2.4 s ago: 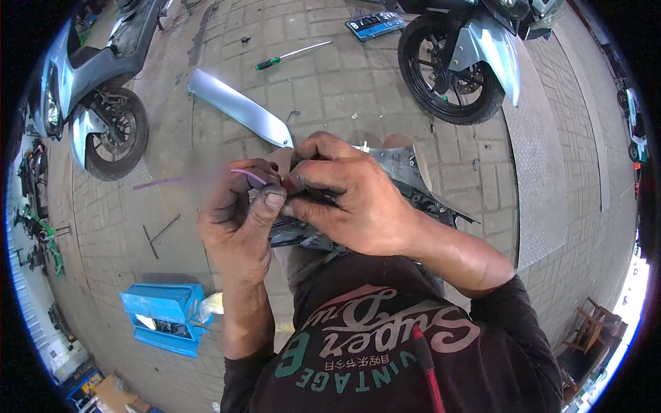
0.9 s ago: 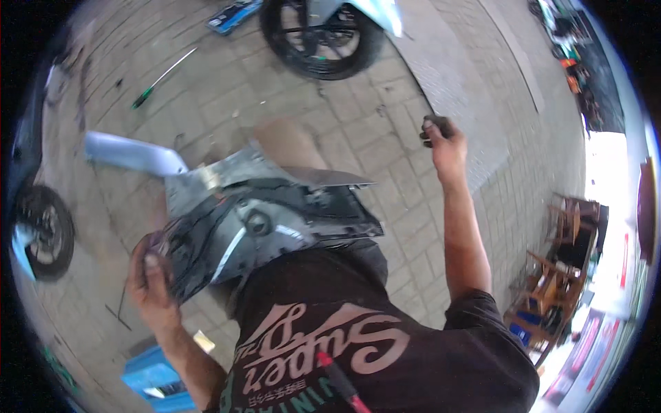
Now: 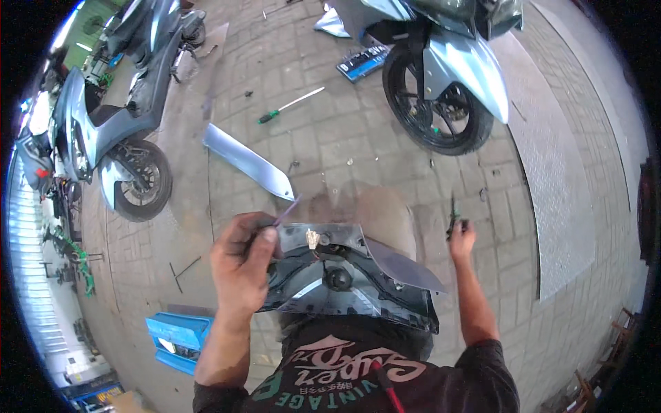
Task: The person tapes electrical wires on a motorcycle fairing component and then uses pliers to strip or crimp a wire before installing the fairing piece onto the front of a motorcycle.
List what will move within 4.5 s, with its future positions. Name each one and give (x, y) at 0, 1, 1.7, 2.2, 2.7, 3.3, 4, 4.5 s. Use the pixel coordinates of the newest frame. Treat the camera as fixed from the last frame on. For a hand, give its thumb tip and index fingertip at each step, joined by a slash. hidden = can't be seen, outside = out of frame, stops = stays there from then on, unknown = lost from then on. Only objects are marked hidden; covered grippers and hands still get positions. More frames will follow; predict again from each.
short purple wire: (283, 215) (225, 230) (216, 228) (210, 214) (206, 205) hidden hidden hidden
green-handled needle-nose pliers: (452, 219) (275, 214) (262, 225) (259, 205) (386, 143) (459, 243) hidden hidden
left hand: (271, 230)/(272, 221) (231, 234)/(217, 228) (214, 242)/(196, 229) (224, 215)/(212, 207) (221, 200)/(207, 187) (193, 241)/(197, 226) (312, 295)/(308, 287) (319, 294)/(310, 284)
right hand: (454, 223)/(456, 224) (279, 279)/(303, 256) (275, 263)/(292, 251) (273, 240)/(291, 233) (376, 152)/(386, 143) (451, 244)/(459, 247) (320, 302)/(321, 285) (377, 272)/(374, 266)

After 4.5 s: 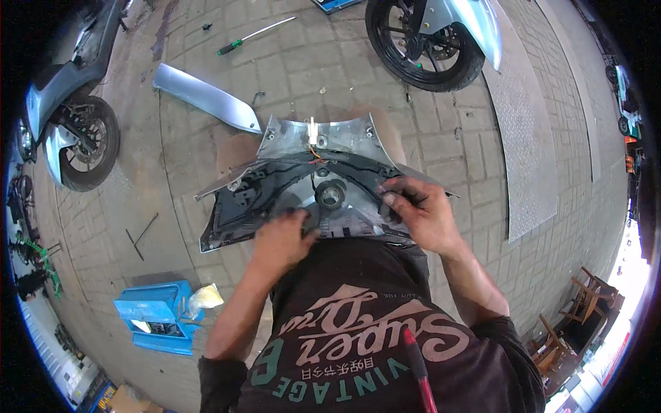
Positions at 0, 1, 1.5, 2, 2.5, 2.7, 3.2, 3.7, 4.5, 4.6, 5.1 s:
silver motorcycle fairing with light: (322, 186) (322, 186) (322, 186) (317, 179) (309, 160) (309, 170) (274, 142) (246, 182) (241, 160) stops
short purple wire: hidden (231, 216) (181, 198) (205, 173) hidden hidden hidden hidden hidden hidden outside
black electrical tape roll: (329, 194) (294, 212) (318, 205) (412, 153) (444, 120) (445, 117) (410, 63) (367, 85) (331, 107) (328, 109) (381, 60)
left hand: (311, 230)/(298, 220) (215, 227)/(217, 222) (191, 196)/(184, 182) (215, 179)/(211, 170) (204, 151)/(197, 162) (203, 172)/(198, 175) (138, 190)/(140, 171) (173, 183)/(178, 182) (163, 154)/(157, 148) (172, 135)/(166, 123) (329, 82)/(329, 78)
right hand: (389, 197)/(384, 190) (313, 228)/(309, 197) (317, 229)/(322, 208) (412, 185)/(424, 158) (457, 118)/(444, 116) (464, 117)/(444, 115) (439, 52)/(408, 58) (305, 127)/(307, 130) (336, 119)/(339, 119) (330, 117)/(333, 114) outside

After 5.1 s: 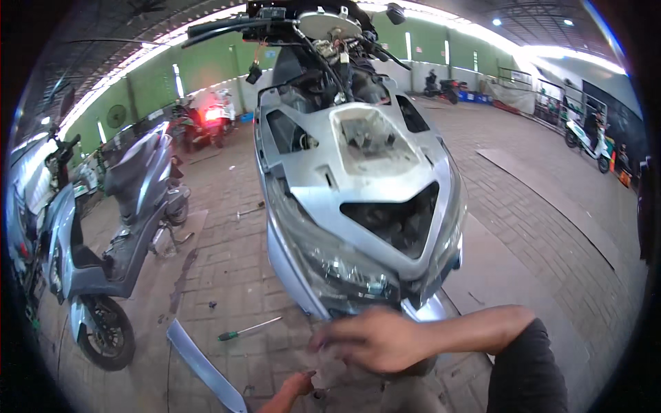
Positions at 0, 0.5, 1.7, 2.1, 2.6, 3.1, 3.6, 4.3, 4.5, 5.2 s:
short purple wire: (322, 345) (390, 216) hidden hidden hidden hidden hidden hidden hidden hidden
left hand: (310, 382)/(312, 376) (287, 135)/(282, 133) (334, 147)/(335, 157) (325, 110)/(330, 115) (310, 106)/(316, 103) (336, 149)/(331, 165) (308, 145)/(301, 155) (285, 136)/(273, 146) (285, 133)/(276, 140) (267, 165)/(270, 167)
right hand: (335, 350)/(315, 342) (393, 230)/(390, 209) (400, 278)/(403, 264) (401, 285)/(402, 273) (419, 297)/(409, 287) (395, 273)/(378, 272) (364, 207)/(344, 213) (341, 214)/(337, 225) (344, 213)/(335, 220) (344, 203)/(326, 205)

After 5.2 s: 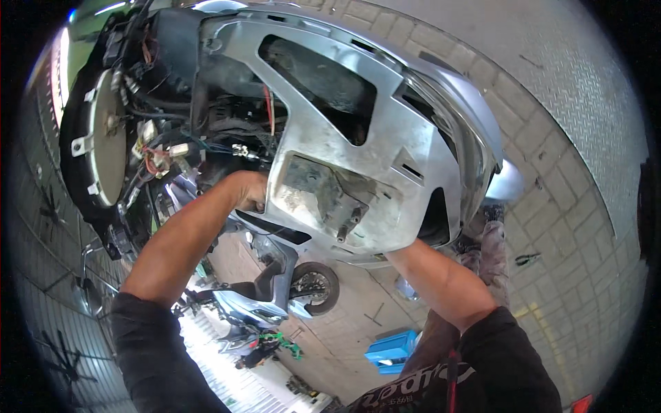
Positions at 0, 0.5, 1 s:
left hand: (280, 206)/(281, 203) (266, 187)/(260, 178) (248, 200)/(248, 192)
right hand: (358, 197)/(346, 198) (399, 196)/(383, 197) (383, 290)/(380, 265)

